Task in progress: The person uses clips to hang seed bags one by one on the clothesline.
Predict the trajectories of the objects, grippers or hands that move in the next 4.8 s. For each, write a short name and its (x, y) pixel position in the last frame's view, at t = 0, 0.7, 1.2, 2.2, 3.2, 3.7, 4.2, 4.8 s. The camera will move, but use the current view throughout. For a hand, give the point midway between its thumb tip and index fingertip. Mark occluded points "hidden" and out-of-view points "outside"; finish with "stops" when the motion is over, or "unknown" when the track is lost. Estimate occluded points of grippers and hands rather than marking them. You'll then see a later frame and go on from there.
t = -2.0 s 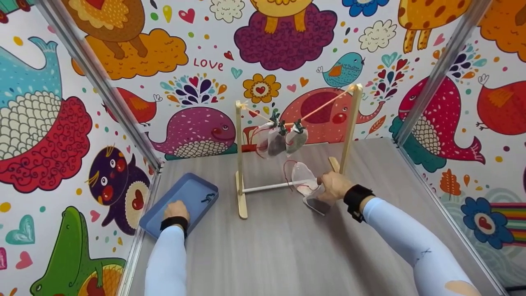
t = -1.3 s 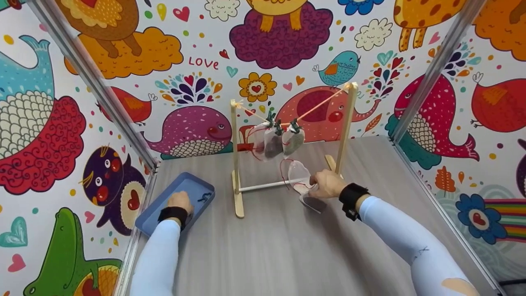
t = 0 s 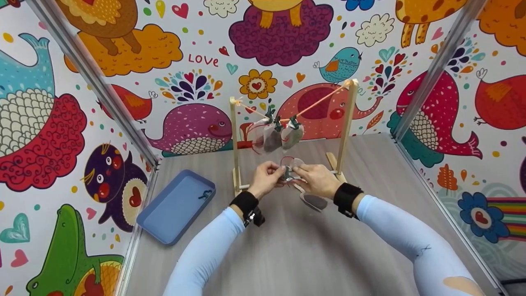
white mesh seed bag: (293, 169) (293, 169) (300, 171) (295, 181) (255, 135) (251, 132) (252, 135) (252, 139)
green clip: (288, 173) (297, 167) (307, 160) (314, 162) (290, 162) (276, 130) (269, 113) (266, 114)
left hand: (282, 173) (280, 179) (292, 168) (295, 178) (254, 116) (252, 111) (252, 115) (250, 117)
right hand: (292, 180) (306, 173) (314, 168) (320, 170) (298, 169) (286, 141) (281, 124) (270, 124)

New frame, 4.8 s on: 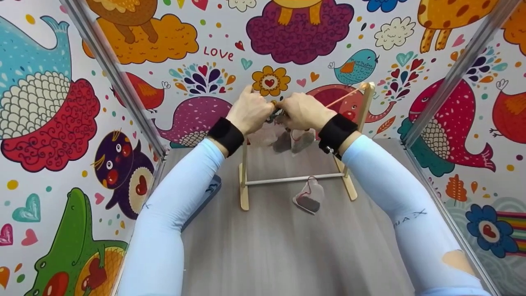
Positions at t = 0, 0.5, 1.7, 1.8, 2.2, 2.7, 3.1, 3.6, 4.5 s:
green clip: (214, 188) (214, 188) (214, 188) (214, 188) (213, 188) hidden hidden hidden (279, 185)
left hand: (263, 114) (264, 115) (207, 185) (207, 189) (215, 191) (192, 201) (194, 202) (207, 182) (278, 179)
right hand: (281, 122) (283, 136) (320, 179) (319, 181) (319, 187) (320, 189) (320, 189) (317, 187) (293, 188)

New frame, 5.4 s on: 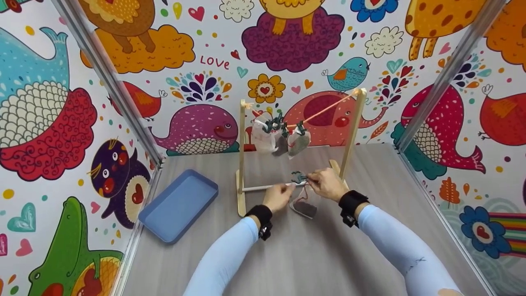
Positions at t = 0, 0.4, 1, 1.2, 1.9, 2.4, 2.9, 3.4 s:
mesh bag of dark seeds: (304, 206) (306, 209) (288, 213) (289, 215) (302, 207) (320, 137) (313, 136) (310, 139)
green clip: (299, 178) (304, 180) (306, 181) (308, 183) (319, 194) (314, 195) (312, 171) (326, 122)
left hand: (294, 192) (302, 222) (287, 214) (285, 209) (309, 194) (317, 129) (310, 121) (310, 125)
right hand: (307, 184) (313, 186) (313, 187) (317, 190) (328, 199) (326, 200) (322, 175) (338, 127)

